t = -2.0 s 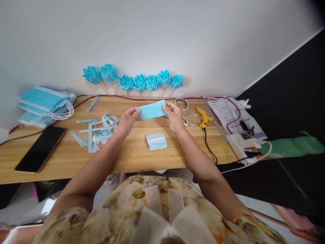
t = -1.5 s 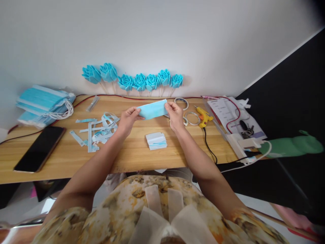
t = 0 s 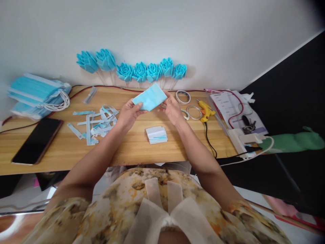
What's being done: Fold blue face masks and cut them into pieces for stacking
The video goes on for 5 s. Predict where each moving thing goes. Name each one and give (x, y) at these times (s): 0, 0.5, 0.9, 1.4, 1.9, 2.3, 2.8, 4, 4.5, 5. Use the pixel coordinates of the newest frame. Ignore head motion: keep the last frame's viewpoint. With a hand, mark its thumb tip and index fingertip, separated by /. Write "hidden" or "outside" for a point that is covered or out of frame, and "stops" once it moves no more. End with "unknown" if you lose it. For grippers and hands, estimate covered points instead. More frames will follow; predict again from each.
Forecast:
trimmed blue face mask sheet: (150, 98) (152, 99) (150, 98) (152, 105) (153, 104) (152, 105) (152, 104) (153, 105) (152, 105) (147, 103)
left hand: (145, 103)/(143, 101) (147, 105)/(145, 104) (145, 104)/(142, 102) (148, 105)/(144, 107) (145, 102)/(142, 107) (142, 101)/(140, 106) (142, 101)/(141, 106) (143, 100)/(142, 106) (141, 99)/(140, 103) (142, 97)/(150, 106)
right hand: (167, 97)/(160, 95) (156, 102)/(157, 108) (163, 98)/(163, 101) (159, 102)/(158, 96) (167, 95)/(166, 103) (165, 95)/(164, 103) (165, 96)/(164, 103) (165, 96)/(164, 101) (165, 96)/(164, 101) (152, 108)/(151, 109)

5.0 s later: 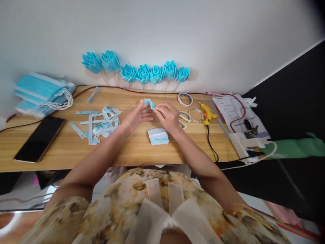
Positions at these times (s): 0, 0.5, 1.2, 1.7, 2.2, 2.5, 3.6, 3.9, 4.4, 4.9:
trimmed blue face mask sheet: (150, 104) (148, 105) (158, 109) (154, 105) (154, 104) (155, 107) stops
left hand: (145, 99)/(152, 108) (149, 108)/(149, 105) (153, 111)/(151, 111) (145, 103)/(141, 105) (144, 101)/(140, 103) (146, 102)/(142, 104) (153, 109)/(148, 111) (152, 109)/(149, 111) (151, 109)/(149, 106) (151, 110)/(148, 107)
right hand: (155, 109)/(153, 110) (147, 117)/(146, 111) (166, 100)/(165, 104) (165, 100)/(165, 103) (163, 101)/(162, 102) (163, 101)/(165, 107) (171, 98)/(171, 107) stops

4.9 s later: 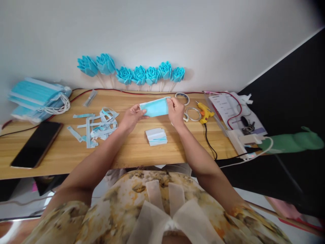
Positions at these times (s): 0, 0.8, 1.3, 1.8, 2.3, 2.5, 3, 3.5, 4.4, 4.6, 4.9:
left hand: (148, 110)/(145, 108) (144, 106)/(141, 109) stops

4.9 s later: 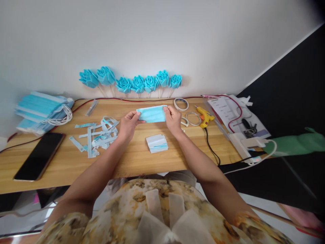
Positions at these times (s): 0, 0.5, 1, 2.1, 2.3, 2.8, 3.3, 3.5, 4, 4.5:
trimmed blue face mask sheet: (152, 114) (152, 115) (152, 115) (139, 113) (138, 114) (142, 118) (149, 115) (150, 117) (154, 114) (154, 115)
left hand: (142, 113)/(140, 114) (141, 112)/(141, 115) (142, 114)/(140, 117) (135, 108)/(135, 107) (133, 106)/(134, 107) (142, 112)/(141, 115) (146, 115)/(143, 117) (149, 117)/(144, 118) (145, 114)/(140, 116) (145, 115)/(143, 115)
right hand: (165, 107)/(168, 116) (165, 106)/(168, 115) (165, 106)/(168, 115) (145, 123)/(149, 123) (145, 124)/(148, 125) (147, 122)/(146, 113) (159, 108)/(158, 111) (158, 108)/(156, 111) (167, 105)/(168, 114) (167, 105)/(168, 113)

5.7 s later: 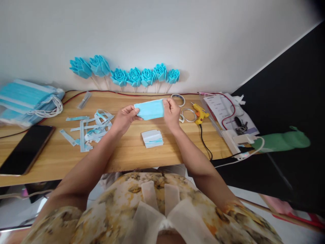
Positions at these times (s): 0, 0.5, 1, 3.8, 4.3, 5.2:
trimmed blue face mask sheet: (150, 110) (148, 111) (150, 112) (138, 121) (139, 122) (136, 128)
left hand: (141, 110)/(138, 113) (136, 106)/(138, 107) (138, 112)/(137, 105) unknown
right hand: (165, 98)/(164, 106) (161, 101)/(160, 107) (160, 102)/(159, 107) (142, 111)/(140, 110) (144, 111)/(142, 112) (138, 114)/(135, 112)

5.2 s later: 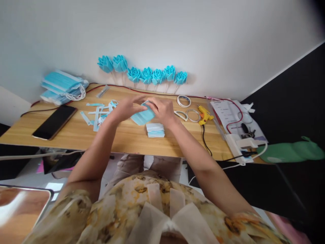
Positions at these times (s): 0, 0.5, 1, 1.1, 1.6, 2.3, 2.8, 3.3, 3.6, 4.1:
trimmed blue face mask sheet: (143, 115) (138, 87) (141, 88) (144, 87) (151, 93) (167, 72) (163, 67) (163, 66) (163, 66) (153, 101)
left hand: (149, 107)/(148, 96) (139, 85)/(139, 87) (137, 72)/(135, 85) (138, 73)/(134, 86) (150, 79)/(146, 88) (157, 70)/(151, 76) (152, 60)/(147, 68) (151, 60)/(149, 68) (151, 59)/(148, 68) (146, 95)/(144, 101)
right hand: (146, 103)/(144, 102) (143, 94)/(140, 87) (139, 99)/(145, 106) (138, 100)/(144, 107) (151, 78)/(152, 75) (181, 53)/(180, 66) (181, 52)/(181, 70) (181, 51)/(180, 69) (181, 51)/(179, 68) (165, 91)/(165, 101)

